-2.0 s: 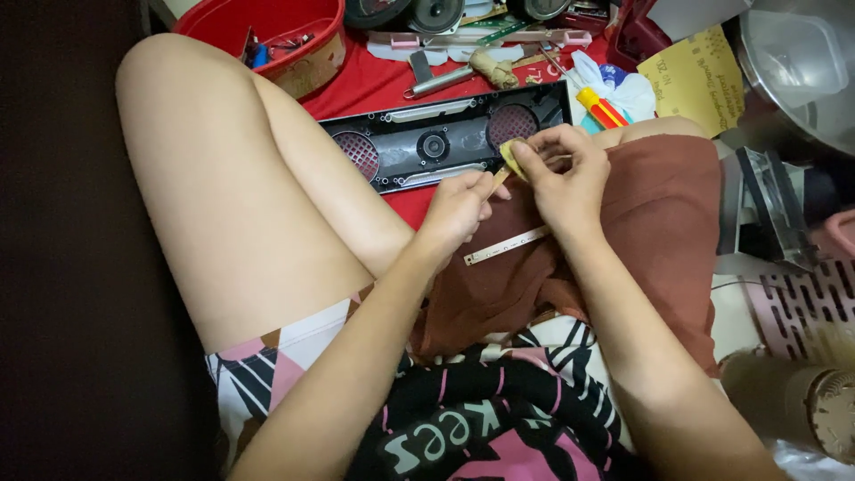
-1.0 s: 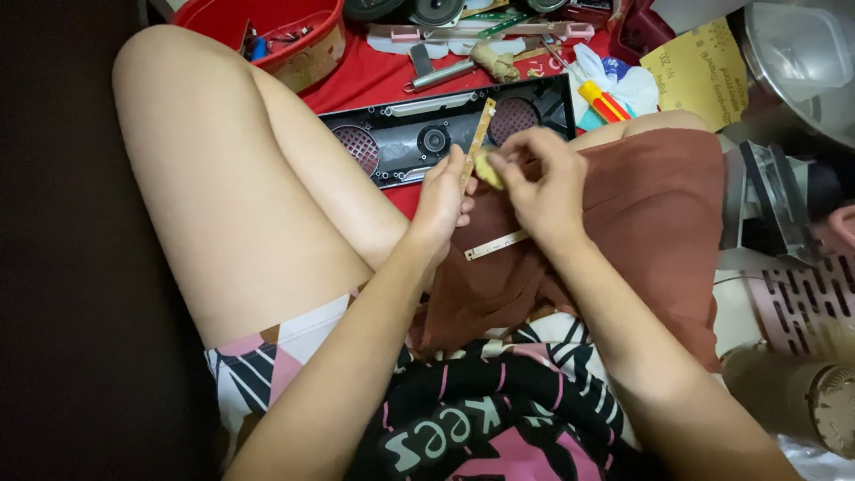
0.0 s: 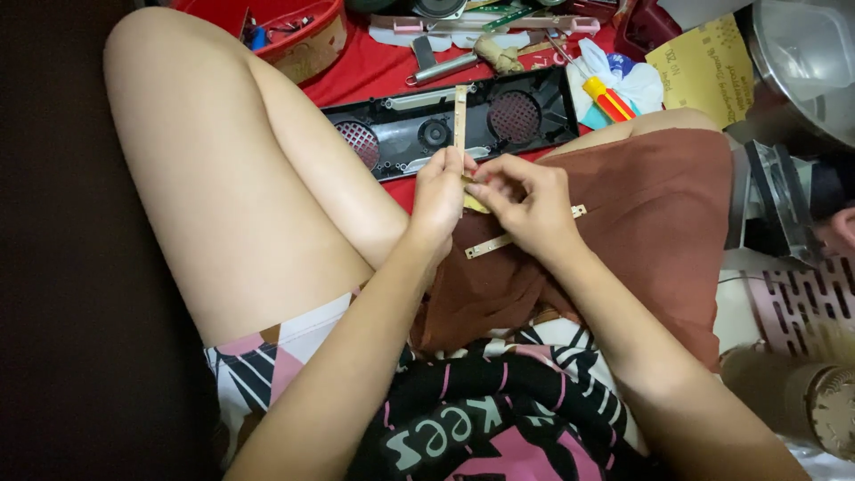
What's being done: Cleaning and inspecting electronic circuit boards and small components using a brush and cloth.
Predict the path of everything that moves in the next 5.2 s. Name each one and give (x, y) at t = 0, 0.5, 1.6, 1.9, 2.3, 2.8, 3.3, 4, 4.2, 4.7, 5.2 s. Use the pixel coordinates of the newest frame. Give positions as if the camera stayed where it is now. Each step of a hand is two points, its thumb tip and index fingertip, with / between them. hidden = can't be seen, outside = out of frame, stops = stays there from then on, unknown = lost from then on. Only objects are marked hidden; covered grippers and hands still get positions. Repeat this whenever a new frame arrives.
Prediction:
tan and green circuit board strip: (460, 134) (454, 139) (461, 143) (463, 143) (469, 130) (478, 130) (486, 133) (501, 127) (496, 129) (501, 126) (493, 132)
small yellow scrubbing pad: (476, 200) (470, 212) (469, 219) (469, 219) (477, 193) (472, 204) (476, 196) (490, 180) (485, 184) (494, 173) (487, 166)
left hand: (446, 147)/(472, 165) (438, 148)/(464, 166) (448, 145)/(474, 165) (449, 143)/(472, 164) (458, 141)/(479, 163) (463, 142)/(480, 162) (471, 149)/(487, 161) (481, 148)/(494, 156) (480, 160)/(490, 168) (480, 149)/(495, 157) (471, 149)/(478, 158)
right hand: (477, 194)/(474, 180) (470, 200)/(466, 187) (467, 209)/(466, 200) (468, 209)/(467, 198) (479, 185)/(481, 172) (474, 196)/(474, 184) (478, 190)/(480, 179) (491, 167)/(499, 161) (484, 171)/(494, 165) (497, 161)/(506, 152) (489, 160)/(499, 149)

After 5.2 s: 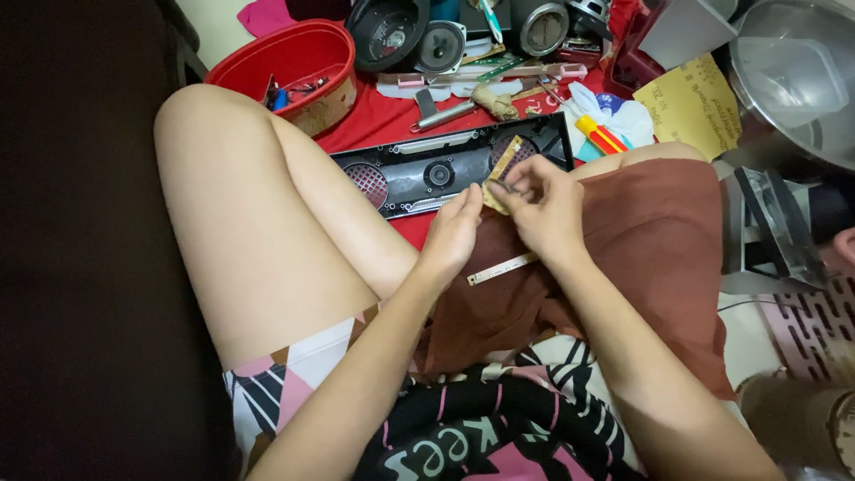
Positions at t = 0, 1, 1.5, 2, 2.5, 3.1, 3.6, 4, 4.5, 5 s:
tan and green circuit board strip: (498, 167) (505, 168) (505, 183) (501, 193) (494, 175) (644, 94) (638, 98) (618, 77) (458, 170) (465, 181)
small yellow scrubbing pad: (494, 198) (490, 191) (531, 158) (505, 181) (513, 153) (696, 92) (688, 98) (681, 83) (496, 189) (497, 185)
left hand: (478, 183)/(486, 191) (476, 185)/(487, 196) (489, 205)/(508, 212) (493, 211)/(507, 216) (474, 178)/(475, 190) (279, 33)/outside (298, 51)/outside (404, 90)/(391, 68) (473, 173)/(489, 179) (462, 171)/(483, 179)
right hand: (496, 192)/(505, 182) (493, 189)/(502, 179) (538, 155)/(550, 151) (509, 175)/(519, 170) (513, 153)/(516, 151) (690, 87)/(694, 89) (685, 95)/(689, 95) (678, 78)/(686, 81) (493, 188)/(504, 185) (499, 191)/(506, 184)

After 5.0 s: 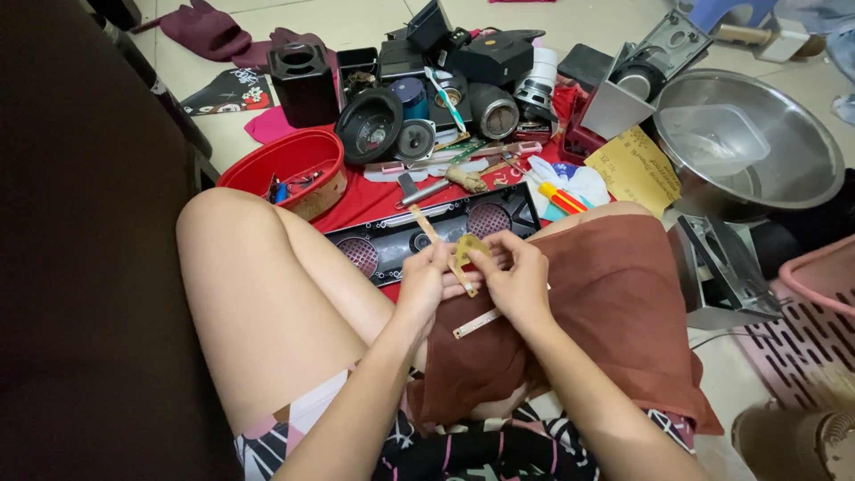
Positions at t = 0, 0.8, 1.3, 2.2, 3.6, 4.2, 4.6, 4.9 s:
tan and green circuit board strip: (442, 250) (426, 232) (436, 232) (439, 238) (447, 243) (454, 242) (457, 241) (461, 238)
small yellow scrubbing pad: (469, 250) (451, 268) (457, 263) (454, 264) (448, 274) (454, 261) (455, 261) (459, 253)
left hand: (438, 241)/(459, 246) (427, 234)/(449, 238) (435, 235)/(458, 242) (438, 237)/(459, 241) (425, 235)/(446, 267) (428, 235)/(447, 276) (434, 237)/(449, 277) (436, 237)/(455, 277)
right hand: (471, 255)/(477, 248) (455, 268)/(460, 262) (454, 260)/(460, 258) (453, 263)/(459, 260) (444, 267)/(447, 260) (454, 252)/(459, 248) (455, 252)/(461, 248) (461, 242)/(468, 237)

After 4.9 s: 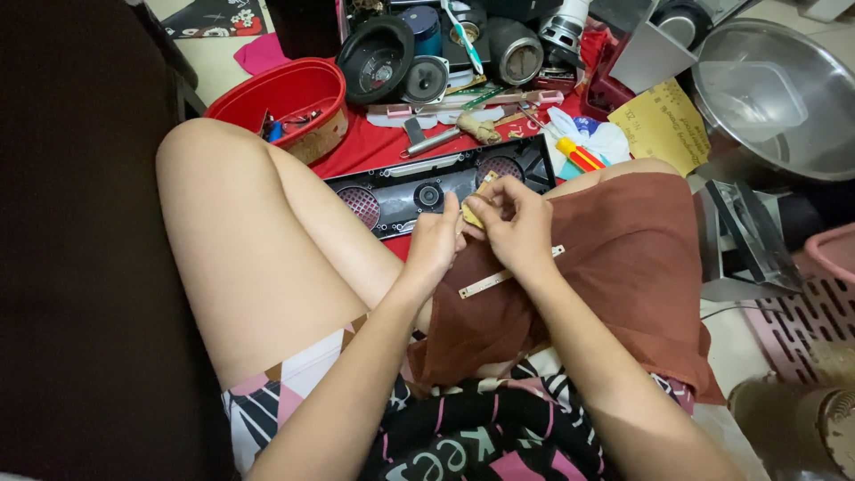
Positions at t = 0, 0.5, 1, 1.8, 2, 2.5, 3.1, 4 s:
tan and green circuit board strip: (474, 198) (454, 203) (469, 199) (478, 207) (476, 212) (476, 215) (506, 175) (573, 150)
small yellow scrubbing pad: (472, 214) (486, 202) (480, 212) (486, 201) (479, 207) (482, 203) (545, 157) (614, 119)
left hand: (447, 195)/(465, 239) (444, 211)/(463, 220) (461, 212)/(476, 218) (468, 217)/(482, 224) (468, 218)/(482, 225) (471, 217)/(486, 224) (479, 187)/(466, 175) (357, 139)/(316, 59)
right hand: (474, 201)/(483, 197) (492, 196)/(499, 191) (493, 216)/(483, 202) (489, 198)/(492, 188) (481, 203)/(486, 194) (476, 199)/(481, 187) (527, 151)/(537, 144) (591, 124)/(597, 114)

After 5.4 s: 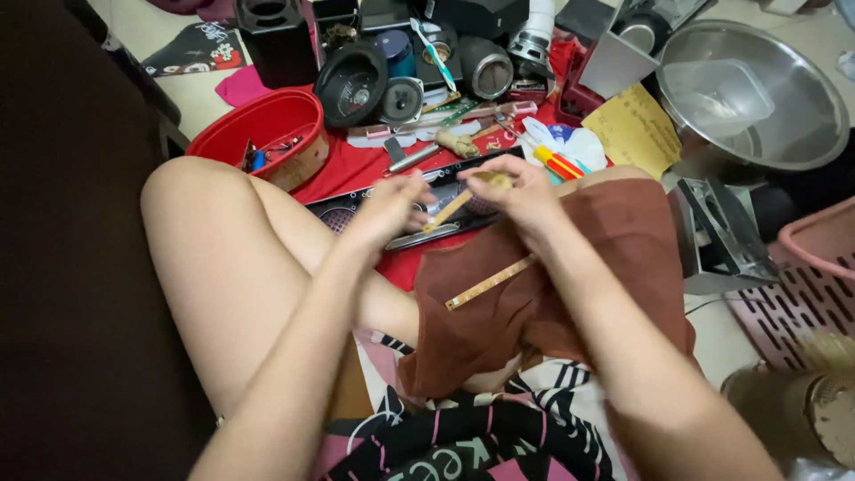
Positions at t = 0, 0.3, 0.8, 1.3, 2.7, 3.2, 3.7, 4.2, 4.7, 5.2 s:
tan and green circuit board strip: (454, 206) (464, 216) (467, 224) (470, 221) (474, 218) (449, 192) (422, 219) (493, 211) (429, 175) (407, 156)
small yellow scrubbing pad: (496, 182) (488, 206) (487, 193) (492, 190) (486, 198) (500, 189) (454, 208) (517, 172) (575, 172) (566, 175)
left hand: (419, 169)/(427, 187) (452, 225)/(466, 233) (469, 235)/(468, 236) (462, 237)/(465, 242) (458, 225)/(475, 238) (453, 219)/(440, 210) (415, 211)/(446, 236) (473, 232)/(489, 245) (420, 188)/(433, 193) (396, 161)/(394, 162)
right hand: (466, 182)/(474, 170) (461, 202)/(472, 191) (468, 190)/(468, 187) (489, 176)/(489, 187) (487, 192)/(489, 184) (497, 182)/(501, 178) (441, 205)/(449, 194) (507, 162)/(516, 160) (563, 164)/(570, 162) (556, 171)/(562, 169)

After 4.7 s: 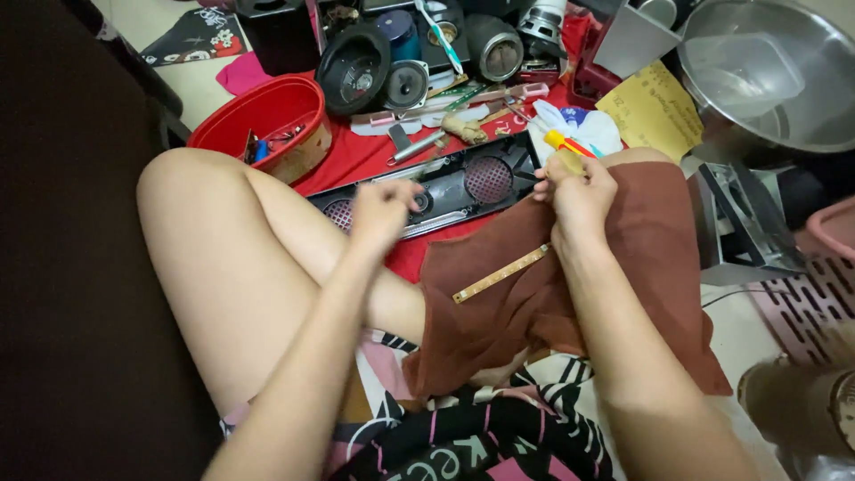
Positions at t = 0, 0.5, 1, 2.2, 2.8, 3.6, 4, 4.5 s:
tan and green circuit board strip: (418, 174) (398, 149) (402, 210) (382, 224) stops
small yellow scrubbing pad: (570, 164) (560, 169) (532, 167) (439, 157) (493, 186) (448, 244) (466, 218) (475, 231)
green circuit board strip: (462, 99) (462, 99) (462, 99) (414, 131) (416, 159) (438, 193) (446, 218) (459, 236)
left hand: (408, 188)/(423, 192) (383, 160)/(382, 161) (409, 193)/(404, 177) (381, 129)/(404, 142) (407, 141)/(416, 138) (438, 189)/(443, 184) (450, 205)/(445, 200) (455, 216)/(460, 214)
right hand: (557, 157)/(565, 154) (549, 165)/(556, 162) (518, 164)/(526, 159) (429, 161)/(431, 156) (484, 189)/(478, 187) (439, 246)/(448, 231) (450, 222)/(460, 207) (458, 240)/(466, 218)

